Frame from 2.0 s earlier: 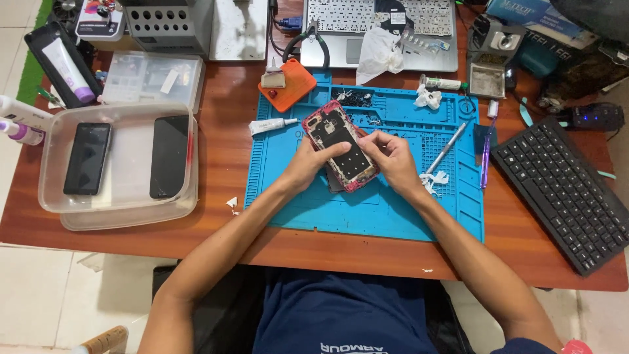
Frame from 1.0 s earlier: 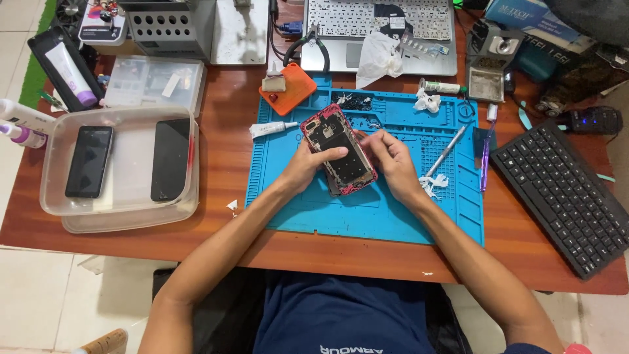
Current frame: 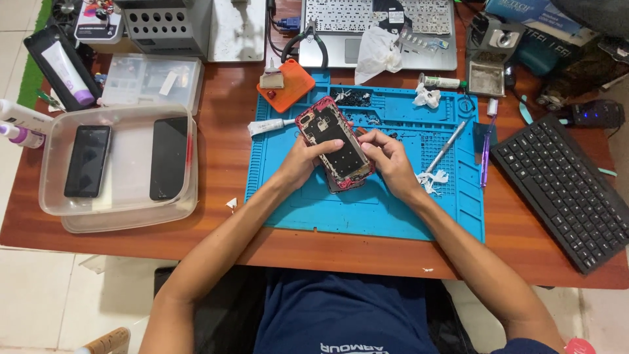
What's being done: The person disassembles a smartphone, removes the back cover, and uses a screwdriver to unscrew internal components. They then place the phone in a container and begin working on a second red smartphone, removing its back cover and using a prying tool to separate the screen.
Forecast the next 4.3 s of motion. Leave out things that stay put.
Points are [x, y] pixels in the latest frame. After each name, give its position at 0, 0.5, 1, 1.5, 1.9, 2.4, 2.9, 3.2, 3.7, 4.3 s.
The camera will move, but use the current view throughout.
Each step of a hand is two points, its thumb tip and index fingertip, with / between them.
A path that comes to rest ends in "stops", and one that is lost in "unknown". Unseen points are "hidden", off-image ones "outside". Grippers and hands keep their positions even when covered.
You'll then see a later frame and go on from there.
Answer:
red phone frame: [334, 143] [339, 148] [334, 144] [336, 148] [342, 153] [348, 159] [340, 149] [341, 153] [324, 139] [291, 122]
left hand: [347, 143]/[343, 117] [349, 150]/[344, 121] [345, 142]/[341, 117] [347, 149]/[343, 121] [356, 157]/[351, 125] [360, 164]/[358, 136] [354, 146]/[352, 123] [360, 155]/[356, 127] [342, 134]/[332, 112] [300, 111]/[299, 97]
right hand: [357, 142]/[352, 153] [359, 135]/[360, 159] [355, 147]/[349, 148] [356, 139]/[350, 152] [352, 143]/[352, 156] [355, 132]/[362, 159] [350, 146]/[345, 147] [348, 141]/[355, 159] [356, 141]/[348, 144] [346, 164]/[353, 132]

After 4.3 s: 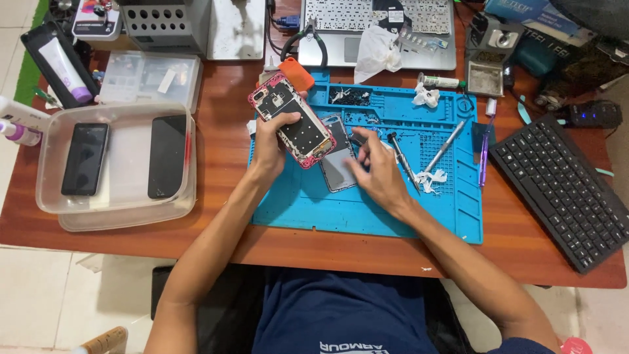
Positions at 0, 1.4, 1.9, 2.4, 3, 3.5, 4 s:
red phone frame: [292, 120] [305, 134] [318, 139] [336, 156] [351, 165] [347, 158] [354, 167]
grey phone back cover: [337, 152] [351, 152] [397, 120] [403, 119] stops
left hand: [301, 109]/[300, 94] [311, 114]/[307, 115] [325, 126]/[321, 122] [346, 146]/[347, 134] [362, 160]/[363, 144] [356, 150]/[357, 135] [363, 162]/[365, 149]
right hand: [346, 163]/[354, 131] [354, 158]/[358, 129] [412, 117]/[412, 104] [359, 146]/[361, 159] [359, 132]/[359, 154] [354, 148]/[351, 144] [358, 124]/[354, 150]

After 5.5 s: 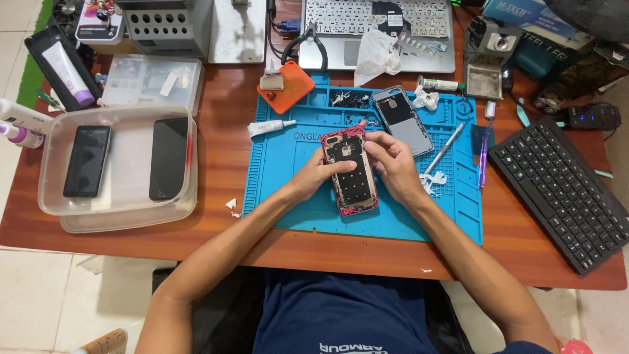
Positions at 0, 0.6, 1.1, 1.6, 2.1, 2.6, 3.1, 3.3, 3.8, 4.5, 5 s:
silver pen-shaped prying knife: [444, 148] [444, 148] [444, 148] [444, 148] [444, 148] [444, 146] [506, 99] [496, 127] [431, 155] [393, 181] [403, 181]
left hand: [357, 162]/[361, 144] [356, 162]/[359, 145] [359, 164]/[362, 149] [360, 165]/[363, 149] [364, 162]/[364, 143] [338, 138]/[339, 136] [346, 150]/[341, 140] [348, 153]/[341, 141] [349, 164]/[345, 151] stops
right hand: [366, 142]/[358, 138] [365, 140]/[359, 143] [365, 139]/[361, 144] [367, 139]/[363, 146] [366, 134]/[364, 147] [435, 153]/[449, 135] [483, 113]/[493, 97] [467, 122]/[471, 125] [445, 141]/[404, 172] [382, 155]/[375, 147] [385, 157]/[365, 153]

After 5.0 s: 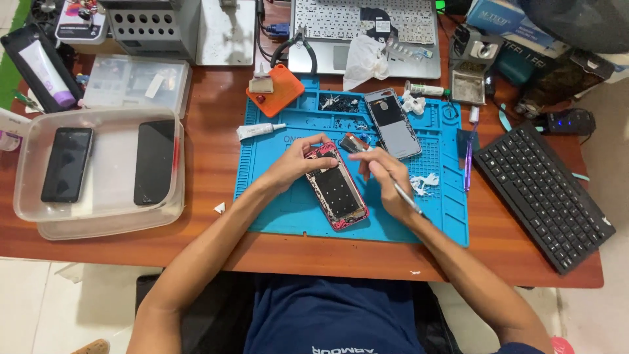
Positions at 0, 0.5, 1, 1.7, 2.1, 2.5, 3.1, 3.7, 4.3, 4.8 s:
silver pen-shaped prying knife: [393, 184] [380, 200] [381, 204] [373, 200] [375, 202] [379, 206] [374, 202] [376, 206] [377, 208] [374, 200]
right hand: [375, 160]/[355, 156] [358, 180]/[358, 176] [357, 179]/[360, 180] [351, 176]/[355, 177] [351, 178]/[356, 178] [352, 179]/[358, 180] [350, 175]/[354, 176] stops

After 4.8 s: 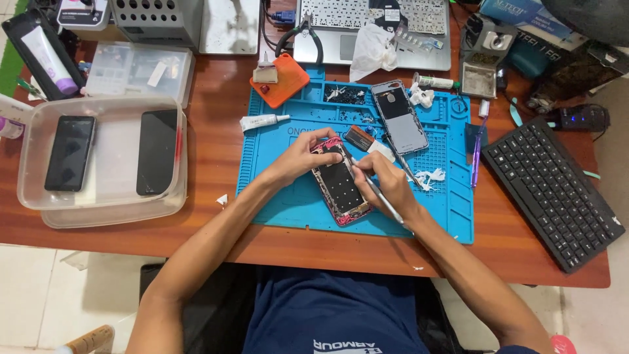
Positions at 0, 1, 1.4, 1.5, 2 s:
silver pen-shaped prying knife: [378, 194] [378, 192] [388, 181] [393, 177] [386, 184]
right hand: [354, 170]/[359, 170] [353, 165]/[357, 165] [353, 155]/[353, 151] [353, 154]/[354, 151] [360, 153]/[363, 155]

